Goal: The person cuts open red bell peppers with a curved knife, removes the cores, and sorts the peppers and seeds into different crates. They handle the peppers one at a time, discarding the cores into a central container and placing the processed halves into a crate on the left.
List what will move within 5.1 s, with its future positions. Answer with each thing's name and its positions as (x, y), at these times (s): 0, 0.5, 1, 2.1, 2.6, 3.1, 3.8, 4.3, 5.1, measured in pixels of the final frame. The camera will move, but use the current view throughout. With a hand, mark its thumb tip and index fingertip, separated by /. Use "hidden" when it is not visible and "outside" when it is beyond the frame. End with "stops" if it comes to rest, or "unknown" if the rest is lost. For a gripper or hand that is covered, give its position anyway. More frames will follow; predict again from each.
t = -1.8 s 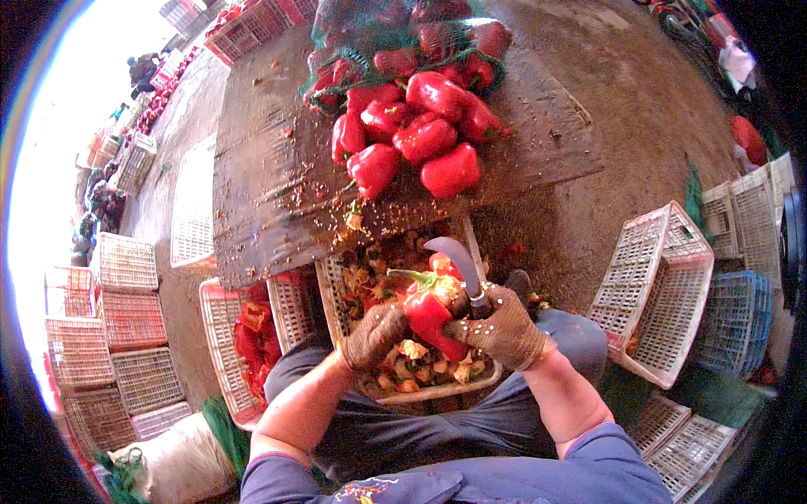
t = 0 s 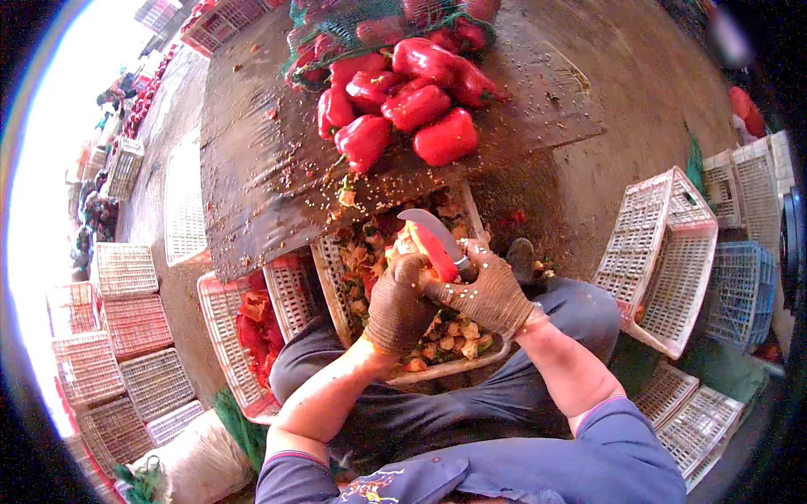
curved knife: (444, 239) (459, 235) (517, 203) (513, 196) hidden hidden hidden (418, 269) (440, 238)
red bell pepper: (424, 255) (432, 269) (450, 263) (405, 220) (337, 208) (449, 241) (369, 338) (294, 385) hidden
left hand: (442, 283)/(428, 262) (456, 299)/(453, 275) (397, 266)/(337, 195) (336, 234)/(334, 227) (274, 219)/(270, 206) (404, 295)/(390, 218) (350, 384)/(336, 349) (293, 371)/(283, 355) (353, 117)/(333, 114)
right hand: (427, 287)/(439, 255) (442, 283)/(447, 264) (484, 254)/(481, 235) (480, 250)/(477, 230) (489, 243)/(488, 230) (514, 264)/(511, 234) (425, 325)/(432, 276) (389, 335)/(387, 306) (429, 286)/(431, 274)

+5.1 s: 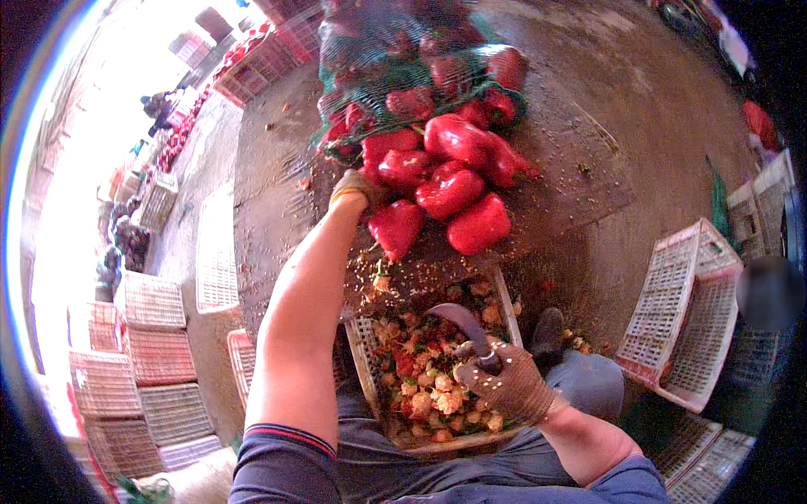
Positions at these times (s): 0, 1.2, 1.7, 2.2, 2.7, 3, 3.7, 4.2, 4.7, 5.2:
curved knife: (472, 330) (409, 337) (469, 315) (488, 312) (521, 322) (553, 306) (547, 311) (608, 304) (558, 288) (559, 301)
red bell pepper: (367, 183) (339, 302) (421, 319) (450, 342) (473, 374) (484, 351) (495, 370) (517, 373) (490, 395) (514, 357)
left hand: (387, 191)/(367, 184) (339, 300)/(317, 281) (419, 315)/(407, 292) (442, 337)/(440, 312) (472, 367)/(482, 335) (425, 333)/(427, 314) (476, 413)/(479, 360) (420, 347)/(460, 342) (470, 428)/(470, 396) (499, 398)/(515, 362)
right hand: (459, 376)/(461, 363) (430, 363)/(431, 347) (442, 358)/(451, 330) (458, 369)/(464, 341) (484, 393)/(476, 378) (508, 370)/(496, 339) (498, 372)/(491, 349) (569, 380)/(546, 327) (521, 349)/(511, 327) (514, 342)/(511, 322)

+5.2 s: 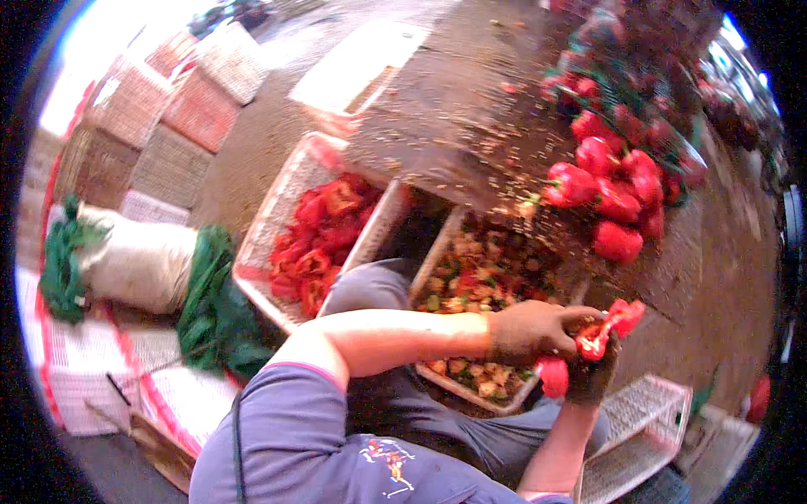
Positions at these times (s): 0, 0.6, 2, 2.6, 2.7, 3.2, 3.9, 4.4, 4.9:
curved knife: (646, 329) (643, 338) (559, 304) (535, 285) (524, 281) (587, 304) (579, 323) (586, 312) (593, 316)
red bell pepper: (588, 344) (376, 193) hidden hidden hidden hidden hidden hidden hidden
red bell pepper: (570, 185) (570, 185) (549, 283) (558, 245) (546, 222) (549, 277) (559, 328) (562, 320) (558, 312)
left hand: (564, 365)/(600, 346) (385, 236)/(380, 208) (555, 294)/(550, 243) (564, 234)/(552, 210) (544, 195)/(542, 191) (558, 250)/(559, 256) (563, 310)/(561, 303) (565, 327)/(564, 280) (550, 287)/(555, 264)
right hand: (589, 335)/(588, 320) (607, 351)/(586, 343) (538, 335)/(543, 328) (529, 306)/(532, 305) (517, 307)/(522, 307) (545, 317)/(549, 307) (544, 351)/(554, 326) (546, 334)/(549, 324) (551, 334)/(549, 324)

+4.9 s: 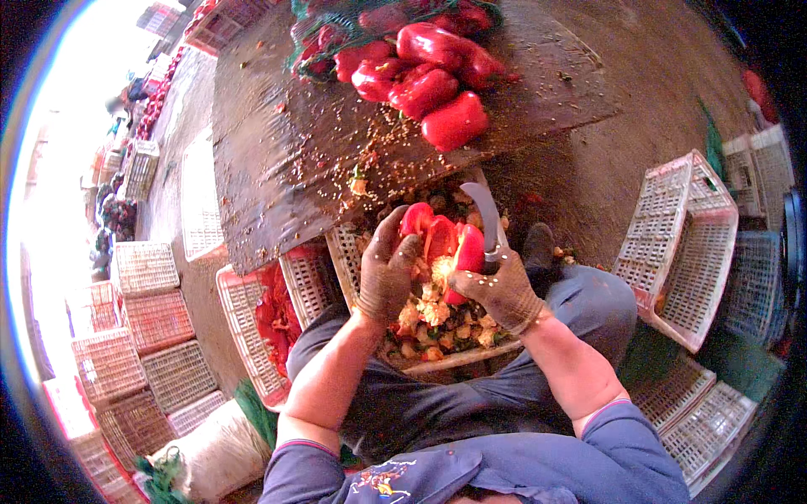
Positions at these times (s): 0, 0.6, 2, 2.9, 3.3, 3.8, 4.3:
curved knife: (487, 217) (514, 194) (536, 190) hidden hidden (536, 210) (536, 209)
red bell pepper: (443, 251) (441, 228) (458, 227) (368, 208) (494, 268) (217, 312) hidden
left hand: (420, 235)/(412, 209) (441, 304)/(452, 265) (432, 322)/(438, 277) (376, 227)/(358, 199) (475, 302)/(484, 280) (235, 311)/(202, 304) (434, 190)/(413, 144)
right hand: (453, 277)/(454, 262) (478, 254)/(462, 222) (493, 249)/(481, 226) (506, 270)/(495, 234) (514, 242)/(476, 228) (508, 254)/(490, 250) (502, 260)/(492, 256)

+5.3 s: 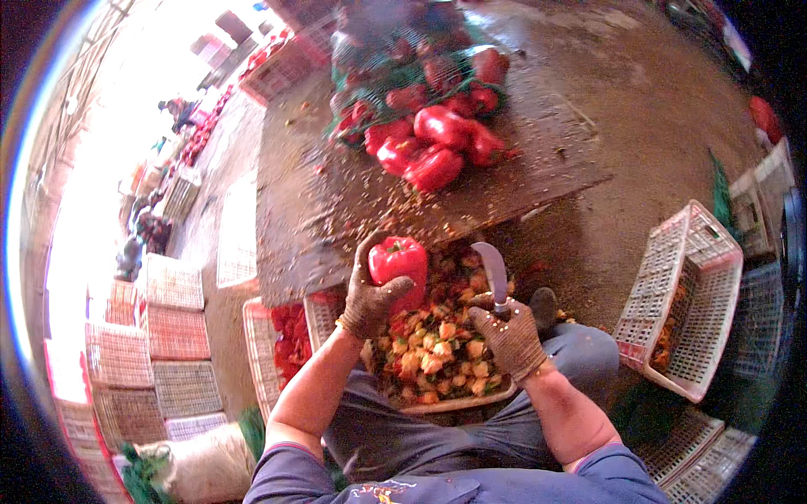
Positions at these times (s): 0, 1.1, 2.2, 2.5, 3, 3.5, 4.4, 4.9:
curved knife: (496, 273) (456, 278) (501, 261) (487, 279) (431, 304) (431, 307) (487, 253) (493, 258)
red bell pepper: (398, 270) (370, 264) (452, 301) (455, 294) (429, 299) (418, 290) (438, 290) (436, 290)
left hand: (417, 282)/(386, 232) (342, 245)/(359, 237) (425, 307)/(435, 290) (429, 300)/(438, 304) (437, 305)/(444, 304) (428, 301)/(430, 281) (429, 368)/(448, 353) (429, 315)/(459, 282)
right hand: (472, 315)/(471, 309) (433, 314)/(437, 312) (464, 323)/(468, 303) (462, 318)/(471, 289) (432, 331)/(452, 288) (426, 326)/(436, 288) (459, 306)/(455, 277) (454, 317)/(460, 302)

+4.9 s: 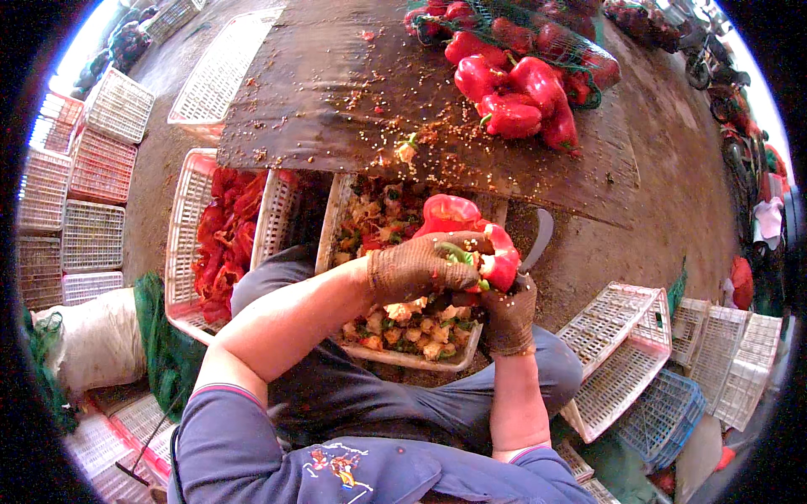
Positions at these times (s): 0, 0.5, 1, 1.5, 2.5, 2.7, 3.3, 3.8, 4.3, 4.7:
curved knife: (538, 242) (537, 239) (518, 239) (498, 243) (439, 272) (466, 267) (526, 264) (573, 253) (543, 249) (530, 255)
red bell pepper: (469, 242) (474, 248) (464, 256) (465, 246) (438, 243) (453, 248) (477, 263) (492, 273) (484, 287) (421, 241)
left hand: (481, 278)/(503, 249) (444, 303)/(436, 284) (446, 224)/(455, 206) (447, 200)/(459, 224) (438, 184)/(448, 199) (452, 200)/(465, 210) (462, 216)/(471, 232) (453, 210)/(458, 197) (455, 276)/(481, 264) (431, 247)/(446, 222)
right hand: (470, 279)/(476, 264) (482, 278)/(490, 265) (470, 279)/(478, 268) (459, 279)/(476, 259) (430, 292)/(454, 257) (440, 290)/(467, 259) (472, 301)/(486, 273) (511, 313)/(506, 260) (485, 293)/(489, 272) (481, 301)/(479, 284)

